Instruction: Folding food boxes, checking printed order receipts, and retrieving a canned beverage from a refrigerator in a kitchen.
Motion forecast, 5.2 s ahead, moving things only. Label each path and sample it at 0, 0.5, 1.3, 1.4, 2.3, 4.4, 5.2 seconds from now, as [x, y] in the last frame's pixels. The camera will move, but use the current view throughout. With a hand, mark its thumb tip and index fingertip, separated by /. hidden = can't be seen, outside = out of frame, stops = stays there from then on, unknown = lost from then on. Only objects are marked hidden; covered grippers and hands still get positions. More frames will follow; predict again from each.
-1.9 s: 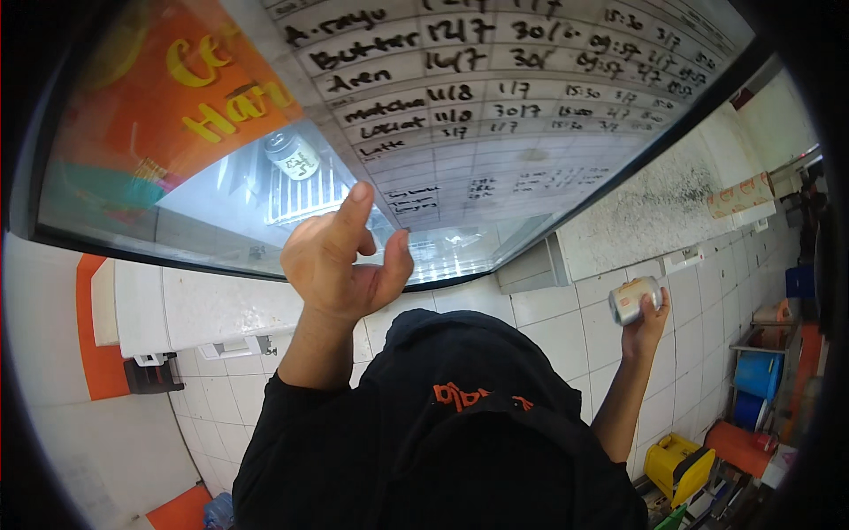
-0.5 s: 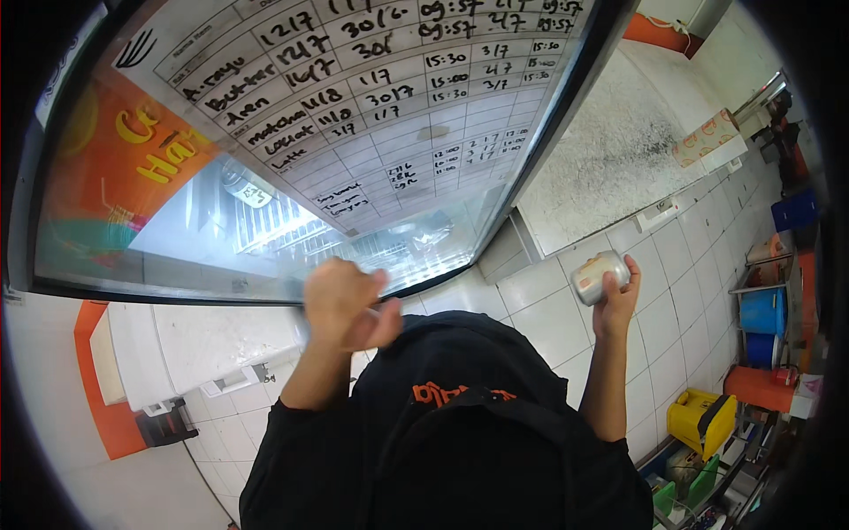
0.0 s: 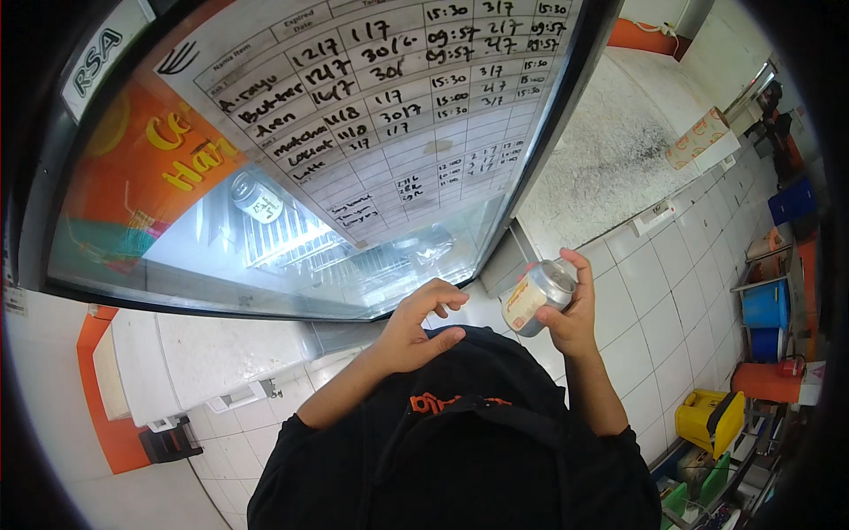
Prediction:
silver drink can with a cream label: [539, 297] [495, 331] [401, 343] [395, 342] [402, 332] [810, 306] hidden
left hand: [462, 333]/[468, 300] [471, 367]/[477, 306] [375, 344]/[428, 305] [368, 342]/[424, 304] [377, 339]/[406, 292] [816, 292]/[812, 304] unknown
right hand: [532, 326]/[559, 254] [485, 356]/[511, 284] [494, 325]/[502, 298] [493, 327]/[500, 300] [434, 361]/[446, 317] [729, 373]/[726, 378] unknown

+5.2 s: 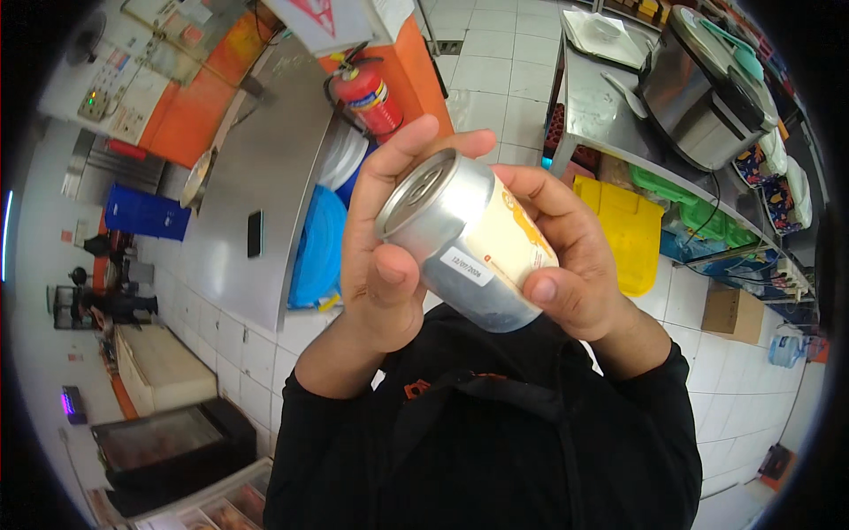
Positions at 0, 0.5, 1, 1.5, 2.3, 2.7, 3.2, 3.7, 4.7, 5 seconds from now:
silver drink can with a cream label: [467, 241] outside outside outside outside outside outside outside hidden hidden
left hand: [388, 268]/[431, 118] outside outside outside outside outside outside outside unknown
right hand: [521, 281]/[479, 169] outside outside outside outside outside [663, 57]/[664, 61] [681, 75]/[683, 78] [723, 96]/[722, 98] [774, 104]/[773, 103]

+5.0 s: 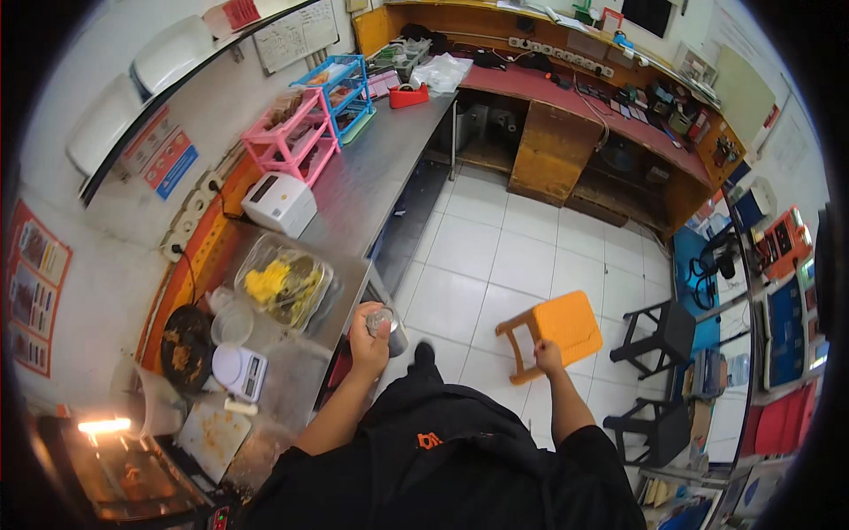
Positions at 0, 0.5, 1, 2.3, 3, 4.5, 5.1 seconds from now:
silver drink can with a cream label: [386, 331] [385, 177] [392, 144] hidden hidden [407, 126] [407, 126]
left hand: [389, 322]/[379, 310] [392, 177]/[381, 174] [389, 146]/[378, 147] [487, 86]/[481, 79] [563, 106]/[559, 99] [585, 98]/[582, 94] [548, 90]/[544, 86]
right hand: [538, 349]/[537, 353] [556, 295]/[555, 299] [548, 158]/[548, 160] [560, 177]/[562, 175] [682, 139]/[700, 148] [663, 130]/[662, 128] [657, 131]/[656, 130]

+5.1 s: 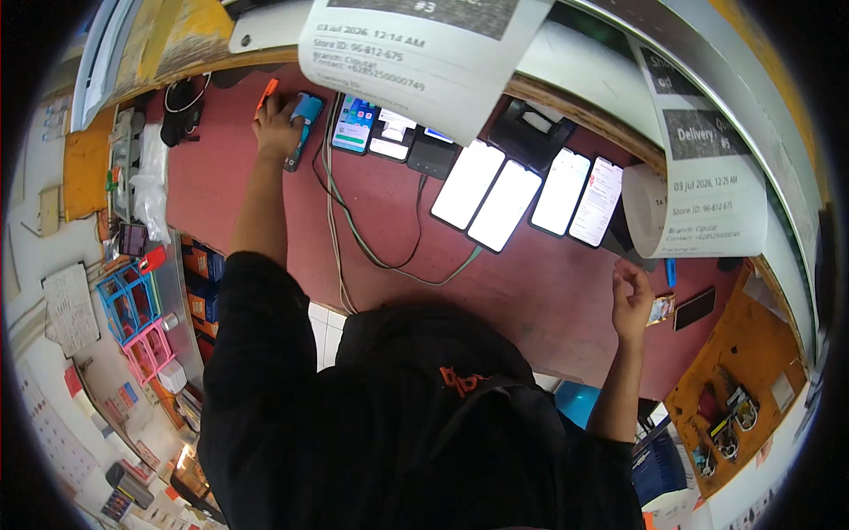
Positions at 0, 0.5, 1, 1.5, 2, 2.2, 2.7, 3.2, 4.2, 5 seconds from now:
long printed order receipt: [537, 122] [537, 122] [537, 122] [573, 121] [537, 200] [496, 230] [451, 278] [223, 487] [275, 513] outside
left hand: [298, 115]/[297, 95] [304, 118]/[290, 92] [323, 248]/[299, 231] [323, 241]/[302, 227] unknown

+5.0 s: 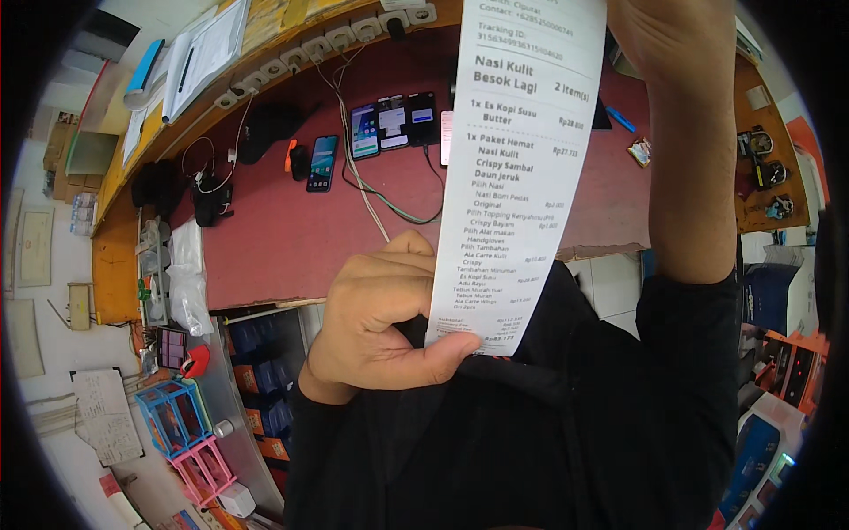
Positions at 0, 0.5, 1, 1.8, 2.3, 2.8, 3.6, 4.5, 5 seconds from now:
long printed order receipt: [515, 159] [623, 98] [639, 63] [610, 69] [626, 61] [643, 68] [633, 73] [625, 59] [603, 55]
left hand: [473, 341]/[477, 315] [583, 269]/[579, 245] [615, 211]/[601, 206] [594, 151]/[580, 158] [608, 161]/[584, 162] [636, 191]/[619, 186] [642, 192]/[628, 166] [625, 187]/[610, 161] [588, 191]/[572, 163]

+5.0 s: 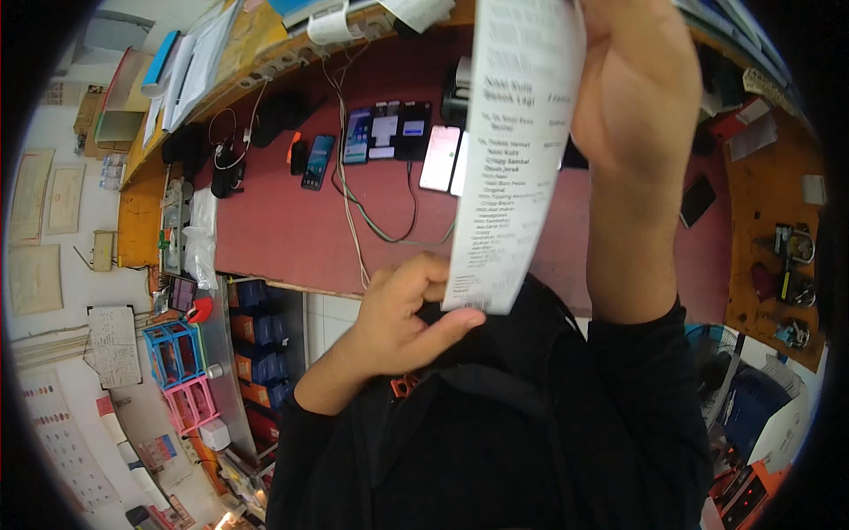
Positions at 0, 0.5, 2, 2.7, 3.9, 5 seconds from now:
long printed order receipt: [515, 146] [541, 15] [498, 6] outside stops
curled printed order receipt: [465, 76] [465, 76] [465, 76] [465, 76] [436, 121] [454, 85]
left hand: [475, 306]/[466, 269] [349, 257]/[330, 261] [353, 259]/[332, 263] [352, 262]/[332, 266] [350, 259]/[330, 264] [354, 253]/[342, 254]
right hand: outside outside [499, 12]/outside [475, 80]/[464, 56] [464, 159]/[467, 96] [475, 76]/[464, 52]

